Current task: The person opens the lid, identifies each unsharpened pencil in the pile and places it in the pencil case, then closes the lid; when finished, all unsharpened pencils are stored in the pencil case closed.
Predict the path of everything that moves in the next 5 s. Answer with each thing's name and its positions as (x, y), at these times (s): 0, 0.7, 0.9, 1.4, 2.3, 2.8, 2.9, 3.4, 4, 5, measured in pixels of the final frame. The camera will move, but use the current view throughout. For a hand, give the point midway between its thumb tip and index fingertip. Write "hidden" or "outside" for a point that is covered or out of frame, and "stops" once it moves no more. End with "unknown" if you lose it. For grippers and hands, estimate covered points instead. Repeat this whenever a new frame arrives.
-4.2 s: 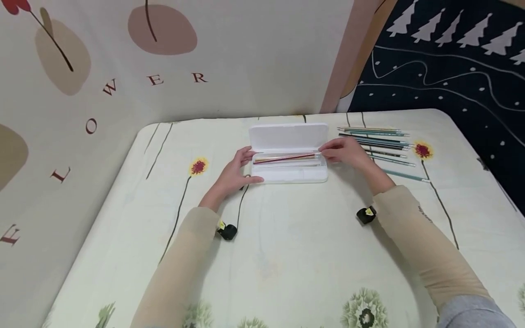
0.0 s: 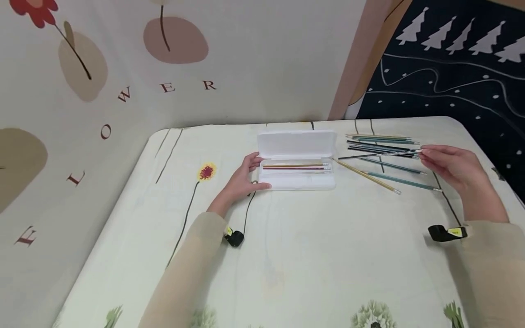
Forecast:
black unsharpened pencil: (380, 155) (350, 162) (344, 161) (322, 162) (295, 170) stops
right hand: (417, 148) (381, 150) (373, 147) (349, 150) (323, 159) (334, 154) (336, 153) (356, 148) (395, 142) (413, 154)

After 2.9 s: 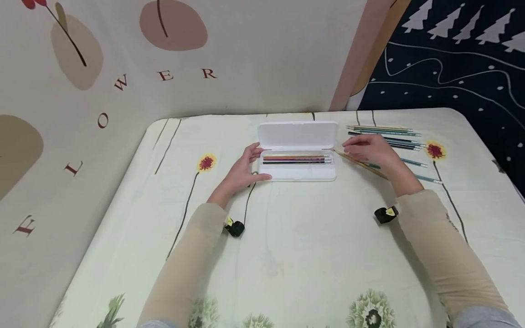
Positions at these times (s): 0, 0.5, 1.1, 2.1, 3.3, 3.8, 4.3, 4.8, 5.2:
dark striped unsharpened pencil: (383, 144) (383, 144) (383, 144) (383, 144) hidden (393, 145) (366, 148) (332, 149) (310, 150)
right hand: (338, 145) (357, 140) (397, 135) (415, 147) unknown

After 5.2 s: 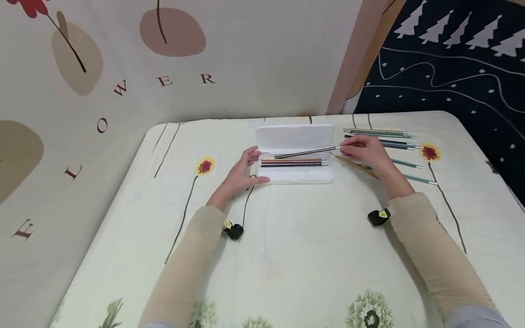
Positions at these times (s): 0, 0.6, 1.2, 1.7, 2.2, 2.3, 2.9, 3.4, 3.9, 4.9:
dark striped unsharpened pencil: (307, 152) (297, 155) stops
right hand: (334, 146) (325, 148) (333, 146) (343, 144) (364, 138) (369, 137) (405, 132) (412, 144) (407, 152) (415, 138)

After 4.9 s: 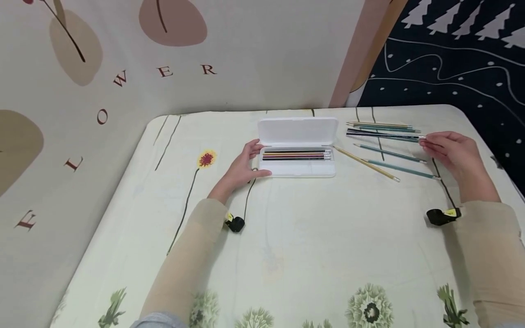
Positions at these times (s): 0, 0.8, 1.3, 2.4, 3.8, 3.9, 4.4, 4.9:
dark blue unsharpened pencil: (384, 136) (362, 142) (332, 144) (297, 156) stops
right hand: (420, 133) (399, 132) (364, 131) (324, 146) (368, 134) (371, 133) (401, 125) (416, 125)

